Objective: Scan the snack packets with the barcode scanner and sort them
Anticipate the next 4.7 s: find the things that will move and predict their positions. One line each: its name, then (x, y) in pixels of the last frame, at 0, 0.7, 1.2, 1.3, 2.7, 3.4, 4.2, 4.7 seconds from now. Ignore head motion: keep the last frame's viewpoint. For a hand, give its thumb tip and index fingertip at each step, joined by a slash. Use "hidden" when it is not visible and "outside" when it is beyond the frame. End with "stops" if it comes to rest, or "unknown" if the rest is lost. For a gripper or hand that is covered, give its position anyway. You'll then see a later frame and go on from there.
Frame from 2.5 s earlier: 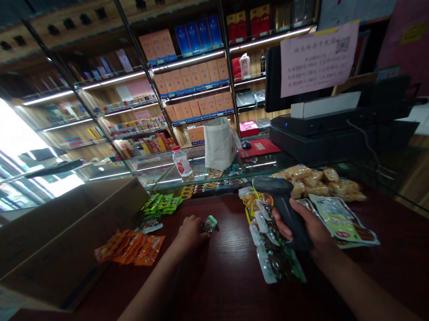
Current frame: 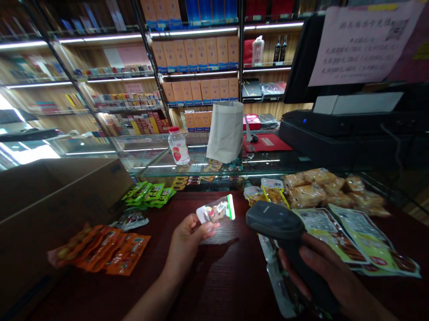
dark handheld barcode scanner: (291, 245) (313, 219) (353, 206) (359, 206) (343, 220) (335, 215) (299, 233) (291, 235)
clear snack packet with green edge: (217, 211) (218, 210) (276, 206) (283, 212) hidden hidden hidden hidden
clear snack packet with green edge: hidden hidden hidden hidden hidden (207, 229) (222, 212) (218, 208)
left hand: (215, 222)/(210, 217) (219, 220)/(211, 218) (283, 218)/(261, 217) (292, 218)/(271, 219) (154, 219)/(148, 216) (208, 241)/(199, 233) (218, 221)/(214, 218) (215, 217)/(209, 219)
right hand: (295, 246)/(285, 257) (323, 214)/(305, 233) (369, 203)/(336, 208) (376, 203)/(337, 204) (357, 213)/(323, 209) (345, 211)/(325, 222) (310, 239)/(298, 252) (300, 243)/(286, 250)

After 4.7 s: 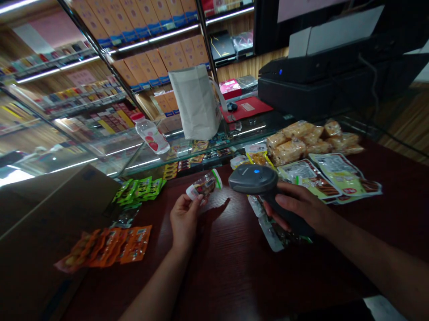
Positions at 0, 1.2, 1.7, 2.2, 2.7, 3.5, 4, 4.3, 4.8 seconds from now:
dark handheld barcode scanner: (267, 193) (318, 147) (332, 142) (327, 149) (316, 155) (305, 160) (296, 168) (282, 183) (268, 199)
clear snack packet with green edge: (204, 186) (233, 182) hidden hidden hidden hidden hidden hidden hidden
clear snack packet with green edge: (124, 219) (124, 219) (124, 219) (124, 219) (154, 215) (201, 209) (212, 196) (207, 190) (200, 188)
left hand: (203, 196)/(199, 198) (230, 189)/(224, 193) unknown
right hand: (274, 198)/(265, 206) (331, 142)/(310, 153) (346, 134)/(321, 146) (339, 143)/(315, 152) (327, 147)/(307, 155) (314, 152)/(298, 163) (306, 163)/(286, 171) (288, 184)/(273, 192) (272, 203)/(266, 211)

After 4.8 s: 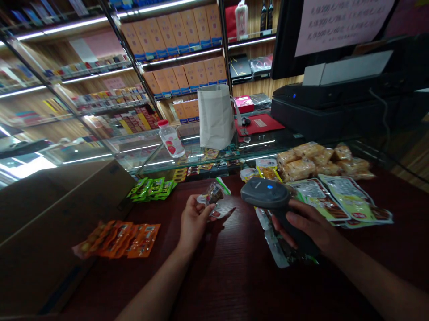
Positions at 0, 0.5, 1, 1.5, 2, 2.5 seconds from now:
dark handheld barcode scanner: (279, 210) (277, 211) (279, 208) (287, 215) (369, 314) outside
clear snack packet with green edge: (214, 193) (215, 192) (216, 192) (213, 198) (261, 258) (323, 294)
left hand: (216, 204)/(205, 201) (216, 203)/(206, 201) (215, 202)/(207, 200) (213, 204)/(204, 201) (241, 245)/(230, 235) (277, 260)/(261, 246)
right hand: (283, 215)/(276, 222) (283, 216)/(275, 225) (285, 212)/(279, 224) (295, 219)/(288, 234) outside outside

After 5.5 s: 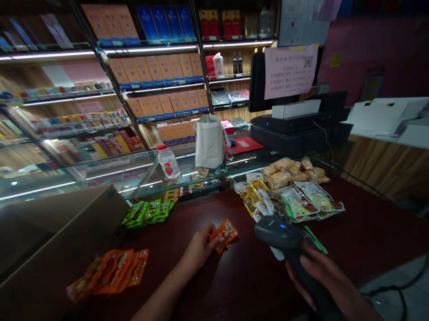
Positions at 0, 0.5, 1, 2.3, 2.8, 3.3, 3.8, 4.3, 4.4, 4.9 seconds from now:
dark handheld barcode scanner: (293, 254) (258, 238) (252, 243) (334, 244) (349, 256) (356, 261) (365, 266) (359, 262) (357, 265) (361, 268)
small orange snack packet: (225, 235) (214, 215) (217, 218) (234, 197) stops
small orange snack packet: hidden hidden hidden hidden hidden hidden (165, 240) (199, 258) (198, 255) (194, 245)
small orange snack packet: hidden hidden hidden hidden hidden hidden (176, 240) (212, 261) (210, 258) (210, 256)
left hand: (224, 236)/(217, 239) (216, 224)/(209, 228) (218, 226)/(211, 230) (230, 194)/(229, 196) (217, 223)/(208, 219) (93, 281)/(98, 280) (157, 261)/(162, 256) (194, 260)/(190, 254) (193, 255)/(187, 247) (195, 248)/(181, 248)
right hand: (299, 256)/(287, 259) (257, 237)/(252, 243) (252, 242)/(247, 256) (338, 241)/(314, 245) (353, 253)/(332, 263) unknown

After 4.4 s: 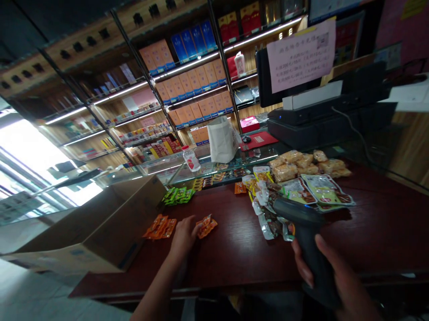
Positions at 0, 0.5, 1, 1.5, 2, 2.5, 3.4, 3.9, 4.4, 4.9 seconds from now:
dark handheld barcode scanner: (308, 241) (314, 244) (289, 243) (278, 240) (283, 242) (305, 243) (299, 238) (298, 243) (280, 236) (278, 236)
small orange snack packet: (202, 225) (199, 217) (234, 211) (238, 211) (239, 210) (238, 184) stops
small orange snack packet: (208, 226) (207, 225) (207, 225) (207, 225) (207, 225) (208, 225) (210, 225) (234, 204) (239, 209) (241, 210)
left hand: (200, 225)/(197, 220) (202, 220)/(193, 219) (235, 216)/(229, 217) (238, 219)/(233, 222) (241, 218)/(234, 219) (238, 186)/(235, 184) (210, 228)/(204, 226) (235, 210)/(228, 207) (241, 217)/(232, 219) (241, 219)/(235, 221)
right hand: (311, 236)/(296, 247) (318, 240)/(299, 251) (292, 238)/(279, 245) (282, 239)/(273, 254) (287, 240)/(278, 257) (310, 237)/(289, 240) (304, 233)/(284, 234) (303, 237)/(284, 239) (283, 231)/(271, 239) (281, 233)/(269, 238)

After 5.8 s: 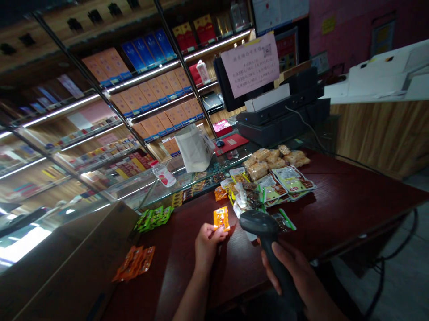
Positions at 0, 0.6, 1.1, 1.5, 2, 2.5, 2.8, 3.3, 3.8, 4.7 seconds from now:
dark handheld barcode scanner: (269, 246) (271, 246) (273, 240) (277, 236) (274, 236) (274, 236) (276, 238) (265, 250) (262, 245) (262, 249)
small orange snack packet: (221, 219) (221, 219) (214, 194) (218, 188) (216, 190) (219, 190) stops
left hand: (222, 226)/(217, 231) (223, 226)/(215, 231) (215, 199)/(210, 201) (219, 191)/(216, 192) (215, 189)/(214, 192) (220, 189)/(217, 193) (216, 198)/(212, 201) (162, 236)/(162, 239) (127, 269)/(130, 265) (186, 265)/(182, 258)
right hand: (270, 241)/(262, 251) (273, 239)/(261, 248) (275, 233)/(267, 257) (278, 231)/(265, 241) (277, 230)/(264, 239) (276, 231)/(265, 241) (278, 233)/(263, 240) (265, 245)/(255, 252) (263, 246)/(254, 253) (261, 247)/(254, 254)

